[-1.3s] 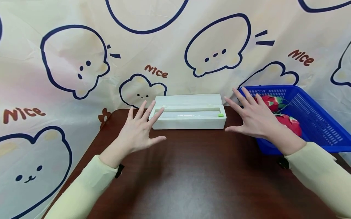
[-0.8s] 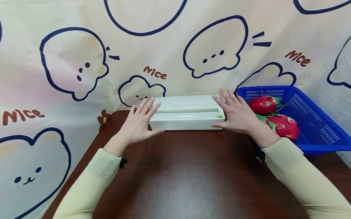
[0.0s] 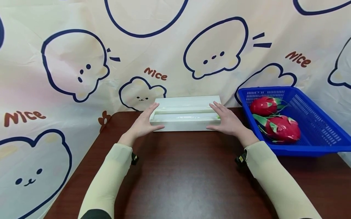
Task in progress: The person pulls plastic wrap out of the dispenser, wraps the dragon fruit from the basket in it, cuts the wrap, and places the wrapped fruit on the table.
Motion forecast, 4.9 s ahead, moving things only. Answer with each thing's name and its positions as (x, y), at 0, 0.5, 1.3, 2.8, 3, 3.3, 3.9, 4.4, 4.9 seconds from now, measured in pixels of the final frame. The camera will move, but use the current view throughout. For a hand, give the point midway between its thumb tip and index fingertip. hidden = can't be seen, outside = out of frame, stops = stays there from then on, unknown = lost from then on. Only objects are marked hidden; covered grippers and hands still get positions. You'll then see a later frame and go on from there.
clear plastic wrap sheet: (186, 117) (186, 117) (186, 116) (186, 113) (186, 112) (186, 111) (185, 107) (185, 103) (185, 100)
left hand: (158, 115) (159, 116) (160, 117) (159, 112) (158, 110) (157, 107) (154, 99) (152, 92) (150, 86)
right hand: (204, 116) (203, 117) (205, 116) (207, 109) (206, 107) (206, 103) (207, 94) (208, 86) (209, 80)

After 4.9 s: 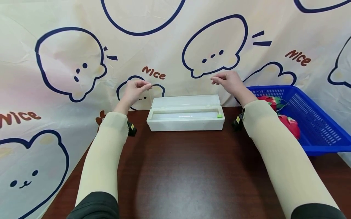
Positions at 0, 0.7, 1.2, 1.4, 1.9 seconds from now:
clear plastic wrap sheet: (183, 99) (183, 95) (182, 92) (182, 90) (183, 86)
left hand: (148, 85) (145, 77) (144, 69) (143, 66) (141, 58)
right hand: (208, 79) (209, 71) (211, 63) (212, 60) (214, 52)

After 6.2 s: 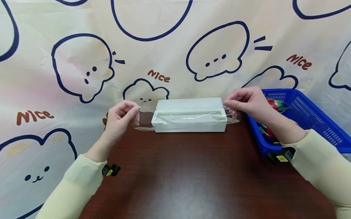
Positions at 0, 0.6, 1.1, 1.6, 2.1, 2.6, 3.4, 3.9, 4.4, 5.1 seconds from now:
clear plastic wrap sheet: (186, 118) (188, 137) (188, 146) (189, 153) (189, 157) (189, 160) stops
left hand: (135, 109) (141, 131) (145, 151) (148, 169) (150, 182) (150, 189) (151, 175) (157, 153) stops
right hand: (222, 102) (222, 124) (222, 150) (221, 168) (222, 190) (224, 200) (227, 182) (227, 167) (230, 157) (247, 134)

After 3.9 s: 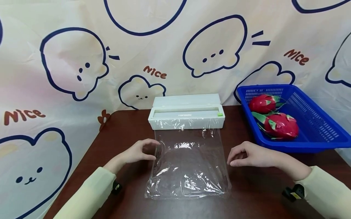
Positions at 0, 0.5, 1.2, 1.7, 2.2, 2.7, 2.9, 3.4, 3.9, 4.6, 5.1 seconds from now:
right hand: (226, 165) (228, 155) (245, 131) (259, 116) (271, 103) (275, 109) (273, 114) (270, 118) (269, 119) stops

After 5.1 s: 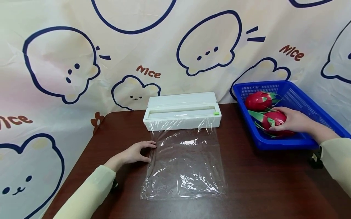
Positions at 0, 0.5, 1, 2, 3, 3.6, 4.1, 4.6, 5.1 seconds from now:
large dragon fruit with long green leaves: (277, 122) (281, 116) (285, 109) (240, 106) (199, 122) (189, 136) (187, 144) stops
right hand: (267, 118) (274, 111) (278, 103) (234, 103) (195, 122) (185, 135) (182, 143) stops

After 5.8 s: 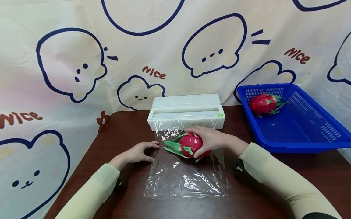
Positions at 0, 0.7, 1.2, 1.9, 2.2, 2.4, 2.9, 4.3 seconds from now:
clear plastic wrap sheet: (187, 161) (187, 161) (187, 161) (187, 161) (187, 162) (187, 161) (186, 159) (183, 142)
right hand: (185, 143) (200, 138) (212, 156) (218, 190) (221, 196) (222, 197) (221, 190) (204, 137)

